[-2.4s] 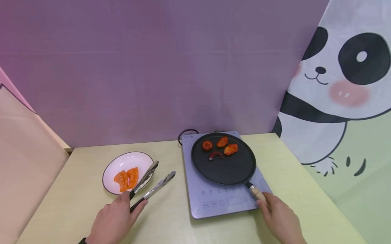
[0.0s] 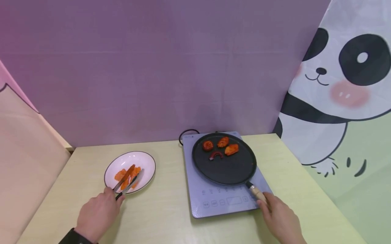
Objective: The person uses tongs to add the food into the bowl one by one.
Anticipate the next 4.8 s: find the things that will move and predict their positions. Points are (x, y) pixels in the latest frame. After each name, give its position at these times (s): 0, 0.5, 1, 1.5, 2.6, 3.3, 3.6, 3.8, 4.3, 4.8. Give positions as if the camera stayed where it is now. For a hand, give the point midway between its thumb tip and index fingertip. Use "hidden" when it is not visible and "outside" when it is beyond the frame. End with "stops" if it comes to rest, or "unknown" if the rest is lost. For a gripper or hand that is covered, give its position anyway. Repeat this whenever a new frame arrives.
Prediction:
metal tongs with black grips: (125, 184) (125, 184) (124, 185) (124, 186) (129, 182) (155, 178) (167, 175) (176, 174) (198, 170) (219, 171)
orange pork belly slice: (134, 174) (133, 175) (134, 175) (134, 174) (142, 169) (168, 164) (180, 163) (189, 162) (212, 161) (232, 163)
left hand: (117, 200) (116, 198) (115, 202) (115, 201) (120, 197) (146, 191) (157, 189) (166, 187) (189, 182) (209, 180)

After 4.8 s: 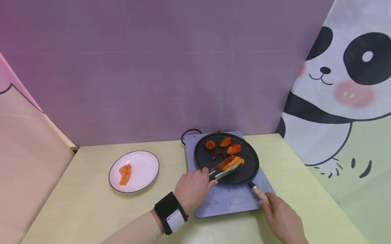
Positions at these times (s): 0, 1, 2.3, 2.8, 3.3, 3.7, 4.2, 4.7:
metal tongs with black grips: (221, 171) (235, 163) (233, 167) (234, 169) (233, 172) (229, 175) (221, 180) (205, 183)
orange pork belly slice: (234, 163) (242, 159) stops
left hand: (211, 180) (225, 173) (224, 177) (225, 179) (221, 181) (216, 186) (208, 195) (193, 199)

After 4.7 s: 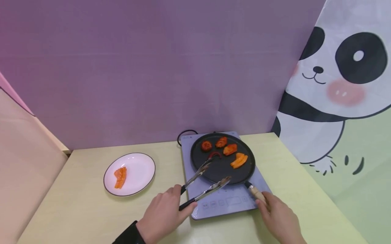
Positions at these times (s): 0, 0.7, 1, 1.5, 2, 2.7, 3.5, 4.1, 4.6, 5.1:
metal tongs with black grips: (202, 184) (177, 190) (168, 189) (153, 190) (138, 188) (120, 185) (110, 187) (111, 186) (115, 182) (115, 182)
left hand: (190, 200) (168, 205) (159, 206) (144, 205) (130, 205) (112, 206) (105, 207) (102, 205) (105, 198) (106, 199)

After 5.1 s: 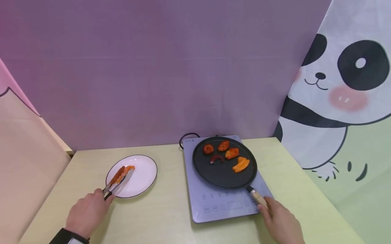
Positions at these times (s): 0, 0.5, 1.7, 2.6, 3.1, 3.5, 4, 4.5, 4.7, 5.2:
metal tongs with black grips: (117, 183) (118, 183) (132, 181) (157, 185) (172, 183) (183, 182) (187, 179) (192, 176) (195, 175) (203, 176)
orange pork belly slice: (125, 174) (126, 173) (145, 169) (173, 172) (188, 171) (198, 169) (200, 170) (204, 167) (207, 167) (214, 168)
left hand: (108, 200) (108, 198) (123, 197) (148, 201) (162, 200) (172, 196) (177, 192) (181, 189) (184, 188) (192, 186)

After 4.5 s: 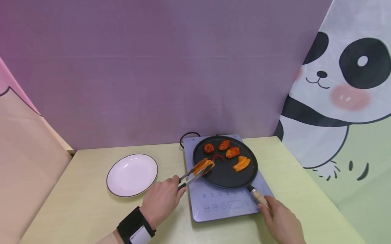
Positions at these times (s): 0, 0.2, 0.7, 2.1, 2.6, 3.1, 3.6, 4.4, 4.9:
metal tongs with black grips: (192, 176) (196, 174) (203, 175) (211, 173) (206, 176) (207, 177) (203, 180) (176, 190) (150, 190)
orange pork belly slice: (205, 167) (207, 166) (215, 167) (219, 169) stops
left hand: (182, 188) (185, 187) (193, 185) (201, 183) (197, 188) (199, 188) (192, 194) (164, 204) (140, 206)

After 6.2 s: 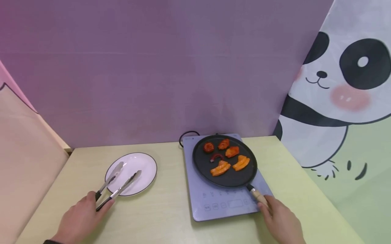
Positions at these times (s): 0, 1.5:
metal tongs with black grips: (115, 186) (108, 189)
left hand: (106, 202) (98, 205)

